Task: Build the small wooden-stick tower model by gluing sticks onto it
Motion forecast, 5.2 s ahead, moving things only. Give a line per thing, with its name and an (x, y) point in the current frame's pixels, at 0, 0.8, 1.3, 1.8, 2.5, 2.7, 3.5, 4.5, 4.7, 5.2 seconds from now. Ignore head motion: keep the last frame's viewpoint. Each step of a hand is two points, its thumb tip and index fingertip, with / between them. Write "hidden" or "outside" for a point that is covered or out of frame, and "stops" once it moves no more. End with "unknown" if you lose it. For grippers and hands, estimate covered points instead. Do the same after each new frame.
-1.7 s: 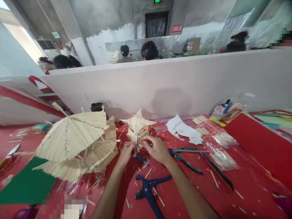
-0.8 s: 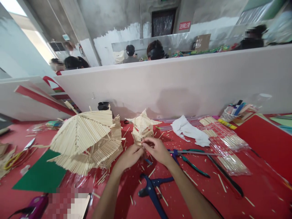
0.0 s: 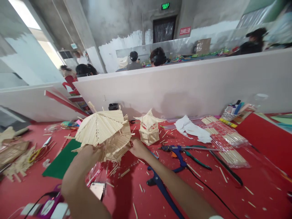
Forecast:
large wooden-stick pavilion model: (104, 135) (99, 139) (111, 143) (114, 146) (113, 145) (112, 141) (102, 133) (100, 136) stops
right hand: (126, 145)/(123, 142) (124, 140)/(123, 143) (126, 130)/(125, 135) (129, 133)/(131, 139) (130, 134)/(132, 139) (129, 134)/(130, 138) (123, 139)/(121, 140) (145, 160)/(143, 159) (142, 161)/(141, 163) (149, 152)/(147, 153)

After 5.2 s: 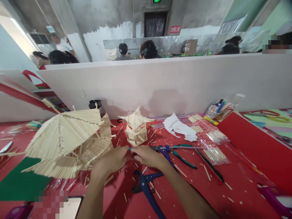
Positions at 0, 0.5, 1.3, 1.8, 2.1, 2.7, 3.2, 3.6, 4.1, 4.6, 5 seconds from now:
short wooden stick: hidden hidden (132, 146) (135, 140) (135, 139) (137, 142) (137, 142) (138, 142) (136, 141) stops
left hand: (126, 156)/(127, 159) (124, 158)/(124, 164) (134, 151)/(130, 158) (139, 141)/(138, 150) (138, 141)/(138, 150) (139, 143)/(137, 151) (139, 143)/(137, 146) (139, 143)/(138, 144) (138, 140)/(137, 143) stops
right hand: (136, 157)/(133, 157) (135, 160)/(128, 157) (131, 146)/(132, 146) (136, 141)/(136, 140) (136, 140)/(136, 142) (139, 142)/(140, 144) (138, 147)/(139, 149) (137, 147)/(138, 150) (135, 145)/(136, 149) stops

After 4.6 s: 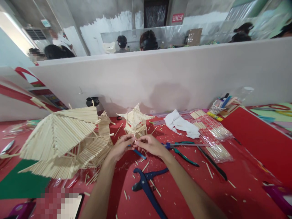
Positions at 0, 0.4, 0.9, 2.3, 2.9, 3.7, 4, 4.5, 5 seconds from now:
right hand: (134, 143)/(135, 148) (134, 144)/(134, 148) (134, 143)/(134, 148) (137, 139)/(139, 141) (138, 139)/(139, 140) (166, 134)/(166, 134) (163, 145)/(163, 143) (163, 148)/(164, 145) (164, 149)/(166, 147)

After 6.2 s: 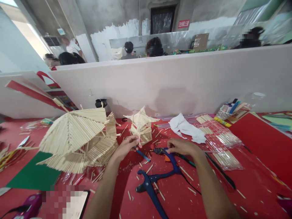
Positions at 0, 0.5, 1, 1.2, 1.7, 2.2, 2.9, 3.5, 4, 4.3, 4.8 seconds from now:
right hand: (168, 151)/(170, 151) (168, 151)/(170, 151) (168, 151)/(170, 151) (168, 151)/(170, 151) (165, 145)/(166, 146) (155, 137)/(152, 133) (153, 137)/(150, 133) (153, 136)/(150, 133) (153, 136)/(150, 132) (163, 132)/(159, 129) (166, 133)/(163, 132)

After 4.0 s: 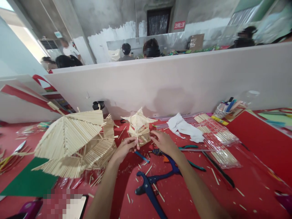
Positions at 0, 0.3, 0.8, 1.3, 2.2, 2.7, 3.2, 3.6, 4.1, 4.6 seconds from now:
right hand: (151, 137)/(148, 133) (161, 132)/(158, 129) (164, 134)/(161, 132) (159, 140)/(158, 142) (158, 147)/(152, 148) (159, 147)/(153, 148) stops

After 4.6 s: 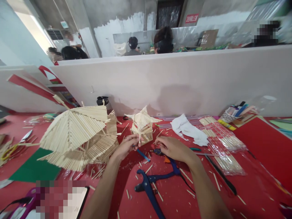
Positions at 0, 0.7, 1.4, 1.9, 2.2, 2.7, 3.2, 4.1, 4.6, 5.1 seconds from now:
right hand: (163, 147)/(156, 148) (163, 148)/(157, 148) (163, 148)/(157, 149) (162, 148)/(156, 149) (162, 148)/(156, 149) (161, 149)/(155, 149) (161, 149)/(155, 150) (161, 148)/(155, 149) (161, 143)/(157, 144) (160, 142)/(157, 144)

